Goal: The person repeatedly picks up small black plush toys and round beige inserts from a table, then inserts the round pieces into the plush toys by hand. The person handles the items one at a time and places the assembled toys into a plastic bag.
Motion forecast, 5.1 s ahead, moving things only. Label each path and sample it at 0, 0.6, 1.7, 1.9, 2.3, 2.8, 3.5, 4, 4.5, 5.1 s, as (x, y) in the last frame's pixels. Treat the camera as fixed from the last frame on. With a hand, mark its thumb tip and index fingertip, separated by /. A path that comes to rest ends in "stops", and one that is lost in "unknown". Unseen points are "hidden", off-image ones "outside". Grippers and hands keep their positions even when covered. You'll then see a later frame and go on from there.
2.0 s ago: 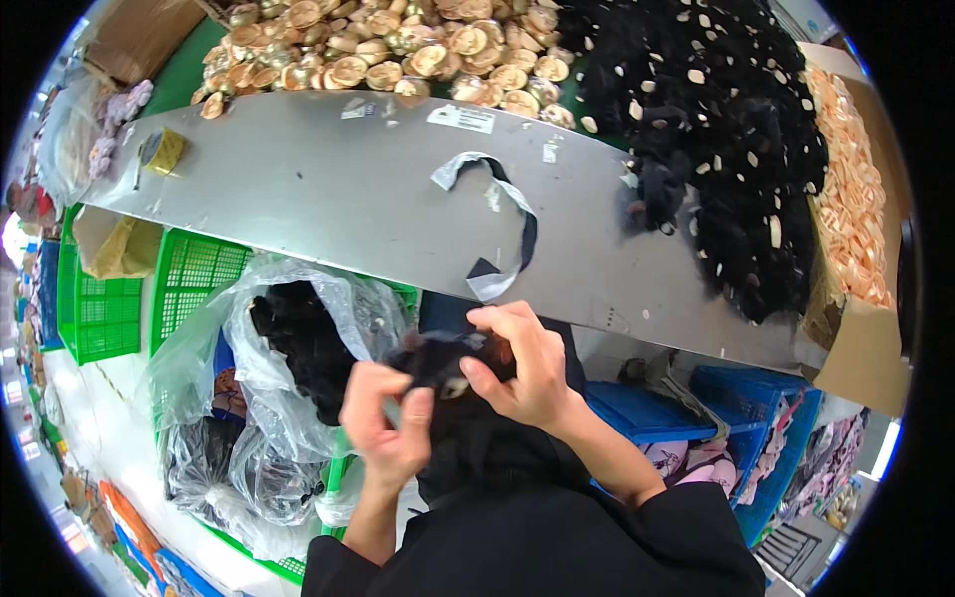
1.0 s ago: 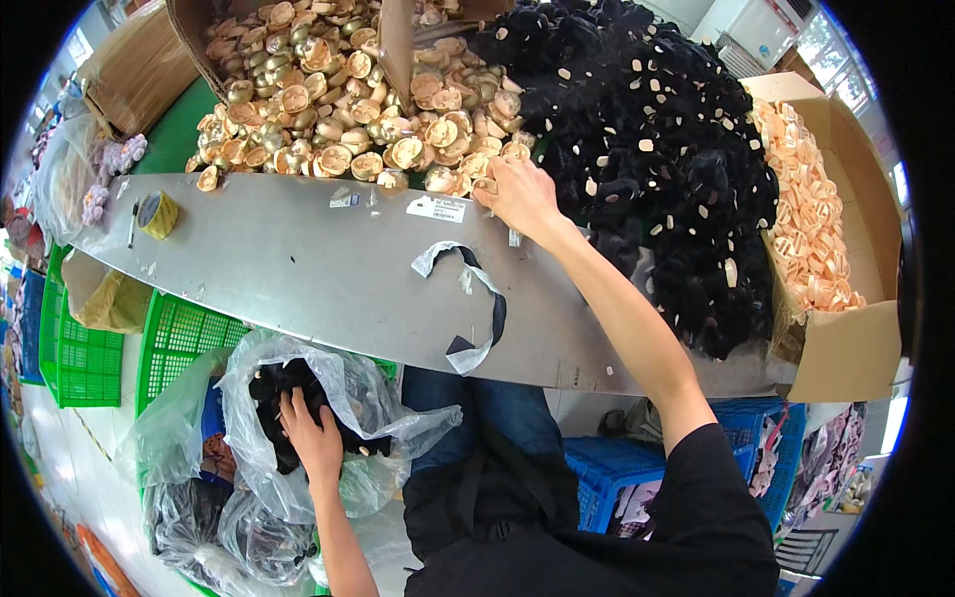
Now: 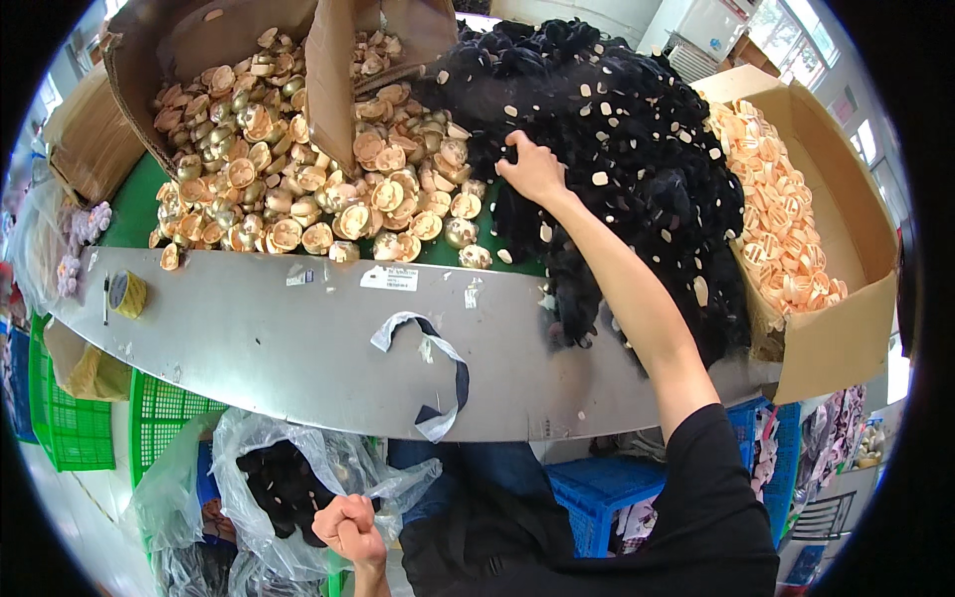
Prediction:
black plush toy: hidden (542, 242) (449, 488) (468, 457) (471, 468) (422, 473) (414, 479) (409, 505) (411, 515) (415, 515)
gold round face piece: hidden hidden hidden hidden hidden (515, 516) (510, 487) (508, 524) (487, 505) (488, 505)
left hand: (350, 507)/(359, 527) (377, 494)/(389, 498) (454, 480)/(422, 441) (448, 511)/(408, 479) (462, 543)/(451, 475) (429, 504)/(404, 436) (403, 500)/(395, 462) (399, 523)/(376, 463) (406, 512)/(414, 488) (449, 530)/(423, 490)
right hand: (503, 164)/(513, 143) (541, 236)/(539, 227) (470, 502)/(478, 492) (482, 462)/(481, 451) (458, 506)/(468, 482) (517, 462)/(474, 476) (491, 490)/(484, 470) (481, 531)/(480, 502) (460, 517)/(455, 494) (461, 512)/(458, 487)

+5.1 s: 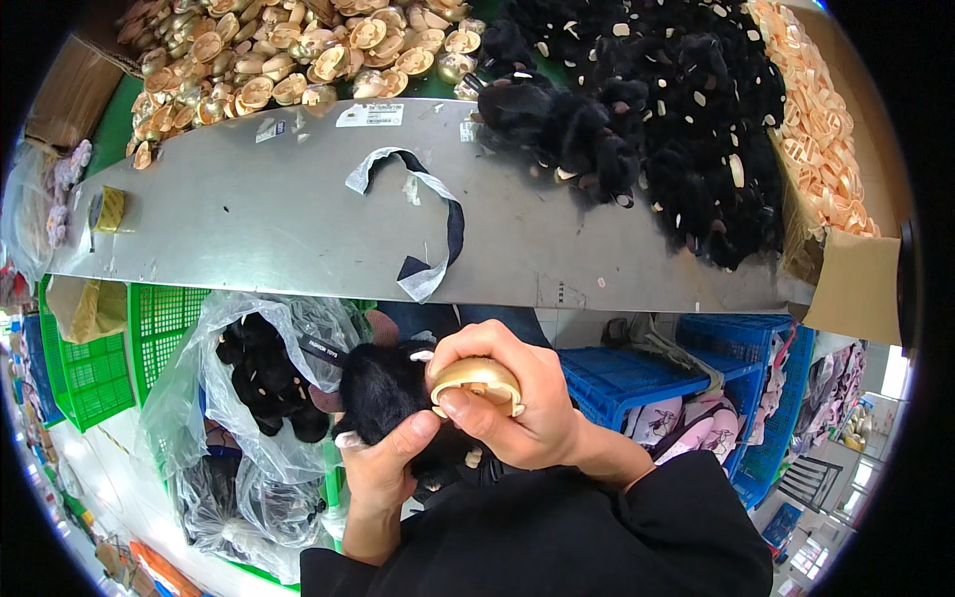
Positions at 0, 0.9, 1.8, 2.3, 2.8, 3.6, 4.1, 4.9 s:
gold round face piece: (476, 387) (477, 376) (475, 385) (476, 382) (453, 368) (559, 337) (493, 378) (483, 390)
left hand: (431, 420)/(403, 366) (389, 410)/(364, 354) (393, 404)/(375, 362) (396, 407)/(377, 363) (413, 392)/(388, 367) (369, 396)/(367, 342) (362, 382)/(389, 358) (376, 400)/(396, 379)
right hand: (441, 396)/(438, 359) (448, 393)/(438, 358) (447, 401)/(440, 359) (456, 400)/(441, 356) (429, 361)/(441, 332) (556, 354)/(522, 325) (497, 410)/(447, 351) (459, 404)/(436, 368)

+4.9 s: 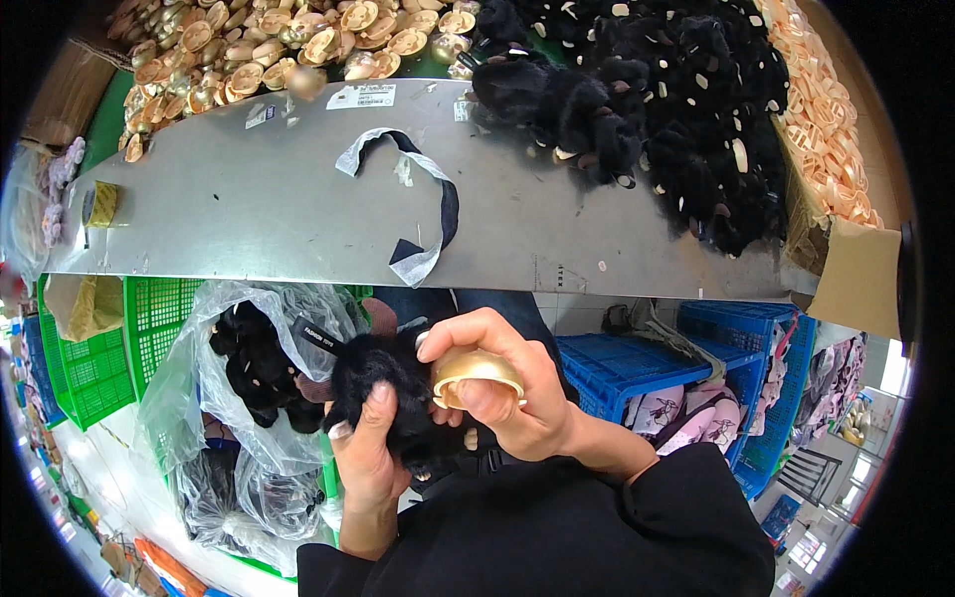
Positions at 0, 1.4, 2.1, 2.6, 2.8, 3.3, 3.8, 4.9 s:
black plush toy: (385, 393) (407, 394) (422, 404) (412, 401) (407, 401) (413, 395) (400, 370) (396, 365)
gold round face piece: (477, 379) (453, 381) (462, 356) (451, 351) (446, 351) (443, 344) (450, 359) (437, 363)
left hand: (367, 389)/(389, 367) (400, 382)/(408, 358) (374, 387)/(402, 353) (349, 388)/(411, 350) (352, 394)/(410, 352) (403, 425)/(406, 364) (399, 382)/(398, 351) (407, 372)/(399, 352)
right hand: (452, 394)/(428, 355) (414, 396)/(426, 354) (429, 377)/(428, 346) (417, 374)/(416, 343) (411, 375)/(415, 344) (417, 354)/(414, 338) (433, 365)/(433, 325) (412, 368)/(436, 331)

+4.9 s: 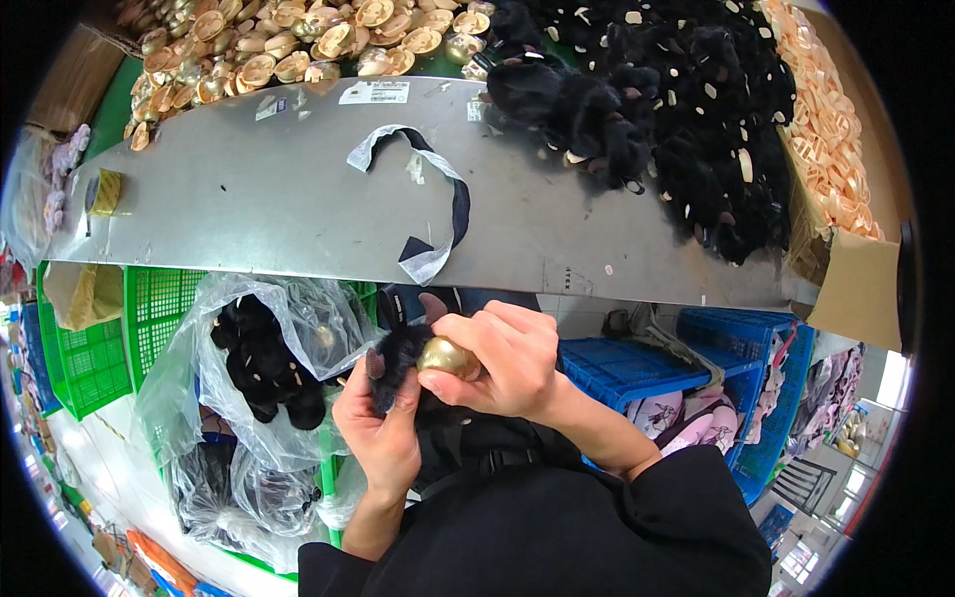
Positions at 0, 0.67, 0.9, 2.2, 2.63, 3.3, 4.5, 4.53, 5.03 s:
black plush toy: (403, 363) (403, 347) (402, 351) (465, 485) (470, 453) (505, 341) (458, 368) (458, 368) (464, 385)
gold round face piece: (446, 361) (450, 335) (439, 359) hidden hidden hidden hidden hidden hidden
left hand: (414, 369)/(406, 350) (429, 365)/(412, 354) (432, 366)/(403, 360) (465, 501)/(440, 479) (493, 463)/(449, 455) (457, 405)/(424, 371) (456, 373)/(435, 387) (457, 374)/(436, 389) (444, 377)/(428, 390)
right hand: (421, 366)/(446, 329) (425, 339)/(443, 303) (442, 352)/(434, 309) (483, 503)/(500, 489) (480, 476)/(492, 453) (513, 353)/(508, 315) (455, 402)/(444, 316) (455, 404)/(443, 319) (468, 425)/(422, 354)

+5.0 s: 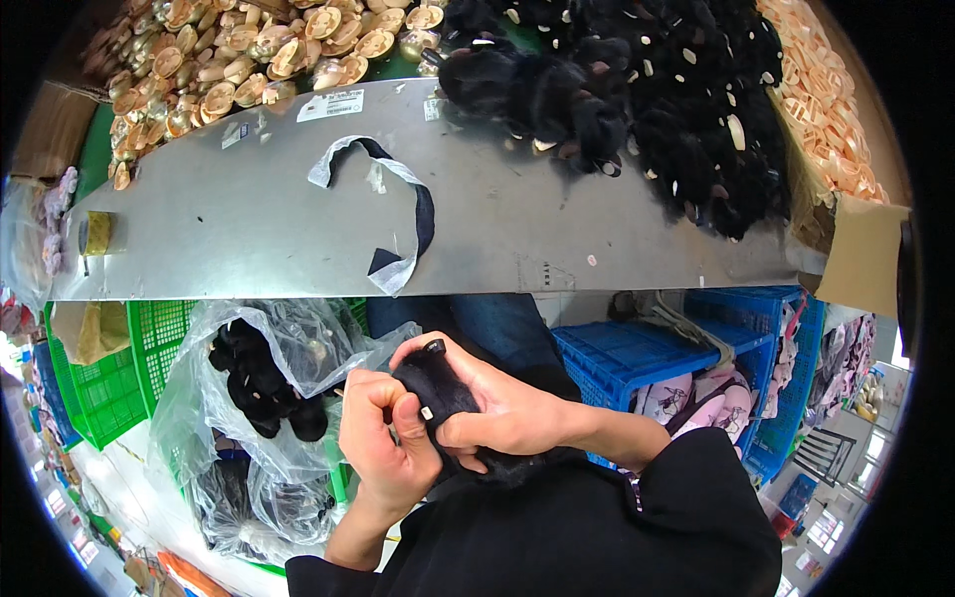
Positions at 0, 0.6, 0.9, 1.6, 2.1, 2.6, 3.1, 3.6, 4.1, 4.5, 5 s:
black plush toy: (440, 396) (483, 385) (505, 376) (419, 363) (395, 400) (400, 408) (398, 418) (392, 423) (370, 346) (364, 343) (388, 355)
beige round slotted insert: hidden hidden hidden (580, 213) (457, 359) (444, 418) (421, 419) (428, 417) (393, 381) (407, 361) hidden
left hand: (415, 391)/(404, 403) (483, 412)/(486, 351) (501, 381)/(493, 325) (425, 374)/(402, 344) (410, 420)/(398, 389) (415, 428)/(421, 390) (431, 428)/(428, 399) (426, 396)/(395, 377) (360, 351)/(366, 337) (388, 368)/(367, 374) (428, 374)/(407, 376)
right hand: (447, 436)/(398, 366) (498, 370)/(499, 406) (577, 324)/(565, 330) (590, 261)/(611, 256) (471, 382)/(426, 364) (455, 439)/(398, 387) (450, 427)/(388, 407) (392, 363)/(422, 383) (371, 397)/(407, 360) (378, 356)/(433, 354) (391, 306)/(383, 317)

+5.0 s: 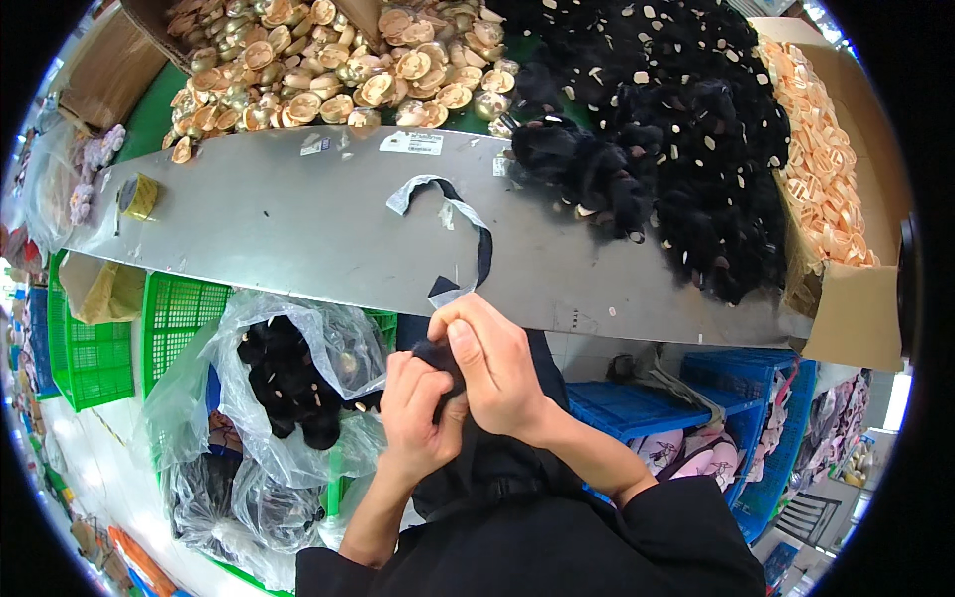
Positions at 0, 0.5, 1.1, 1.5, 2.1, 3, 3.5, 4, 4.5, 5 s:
black plush toy: (440, 366) (389, 394) (296, 371) (286, 355) (278, 358) hidden hidden hidden hidden hidden
gold round face piece: (431, 115) (431, 115) (431, 115) (435, 107) (485, 92) (504, 274) (509, 405) (522, 389) (534, 374) (523, 401)
black plush toy: (546, 151) (546, 151) hidden hidden hidden (441, 317) (460, 348) (493, 366) (416, 375) (409, 381)
left hand: (467, 389)/(451, 388) (383, 419)/(363, 418) (307, 377)/(271, 357) (287, 345)/(259, 337) (304, 365)/(272, 345) (458, 330)/(430, 289) (434, 342)/(423, 302) (471, 420)/(473, 366) (417, 369)/(400, 331) (413, 369)/(399, 326)
right hand: (458, 321)/(443, 332) (432, 357)/(427, 346) (489, 163)/(488, 153) (428, 120)/(448, 98) (486, 81)/(489, 81) (496, 333)/(504, 315) (481, 373)/(472, 361) (468, 387)/(487, 380) (531, 353)/(519, 326) (499, 405)/(494, 370)

